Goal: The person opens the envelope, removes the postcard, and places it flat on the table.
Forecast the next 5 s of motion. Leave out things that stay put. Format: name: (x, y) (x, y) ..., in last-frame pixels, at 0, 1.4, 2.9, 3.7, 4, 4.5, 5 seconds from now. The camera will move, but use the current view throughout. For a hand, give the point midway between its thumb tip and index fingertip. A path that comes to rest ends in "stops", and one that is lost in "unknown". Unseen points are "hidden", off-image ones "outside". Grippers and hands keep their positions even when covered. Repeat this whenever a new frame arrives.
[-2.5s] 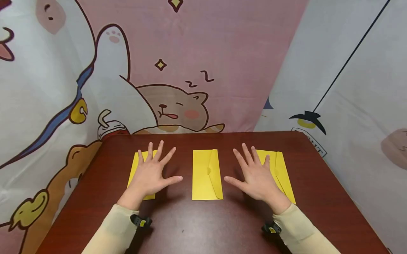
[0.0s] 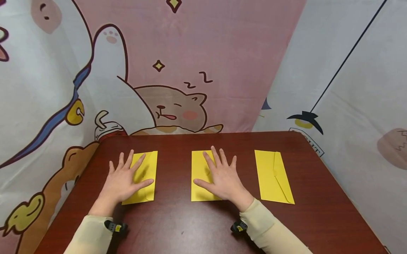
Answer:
left hand: (152, 167) (138, 171) (138, 179) (139, 179) unknown
right hand: (204, 166) (183, 176) (157, 187) (151, 187) (153, 187) stops

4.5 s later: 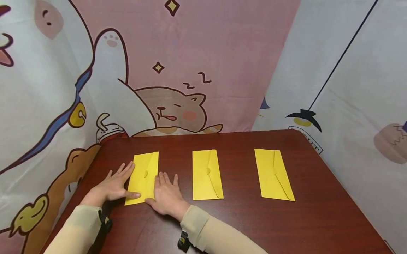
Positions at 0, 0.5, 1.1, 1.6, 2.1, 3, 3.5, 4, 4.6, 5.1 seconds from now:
right hand: (155, 188) (156, 187) (159, 183) (161, 182) (166, 180) (168, 180) unknown

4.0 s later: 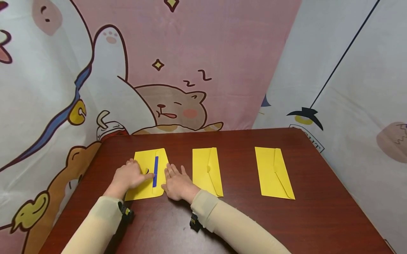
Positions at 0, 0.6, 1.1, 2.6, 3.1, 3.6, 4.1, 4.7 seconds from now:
left hand: (147, 168) (154, 175) (154, 176) (156, 173) (153, 172) (152, 171) (154, 174) (153, 175)

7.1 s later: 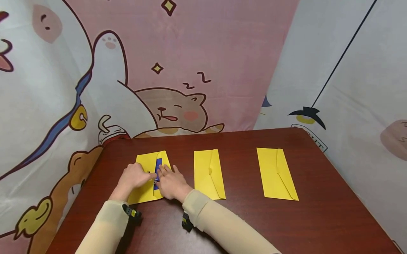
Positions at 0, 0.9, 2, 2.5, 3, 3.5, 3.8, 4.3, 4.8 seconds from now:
blue postcard with white lettering: (158, 174) hidden (162, 173) (161, 172) (161, 172) (162, 172) (163, 172) stops

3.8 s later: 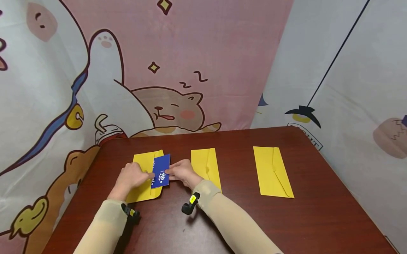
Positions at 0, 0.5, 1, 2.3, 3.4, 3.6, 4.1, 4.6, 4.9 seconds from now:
blue postcard with white lettering: (160, 171) (161, 171) (163, 172) (170, 170) (174, 168) (175, 167) (178, 167) stops
right hand: (170, 170) (173, 170) (175, 170) (182, 169) (188, 167) (189, 166) (191, 166) stops

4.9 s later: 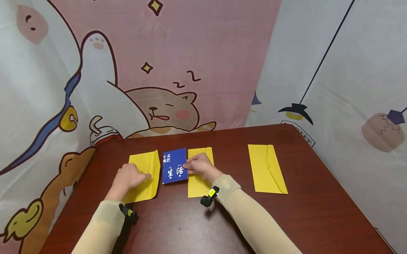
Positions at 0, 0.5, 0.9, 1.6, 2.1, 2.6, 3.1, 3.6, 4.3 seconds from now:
blue postcard with white lettering: (175, 166) (170, 170) stops
left hand: (148, 178) (147, 177) (148, 177) (147, 177) (144, 173) (151, 158) (187, 163) (200, 170) unknown
right hand: (188, 165) (183, 170) (183, 174) (186, 170) (199, 167) (207, 167) (206, 169) (208, 173) (208, 174)

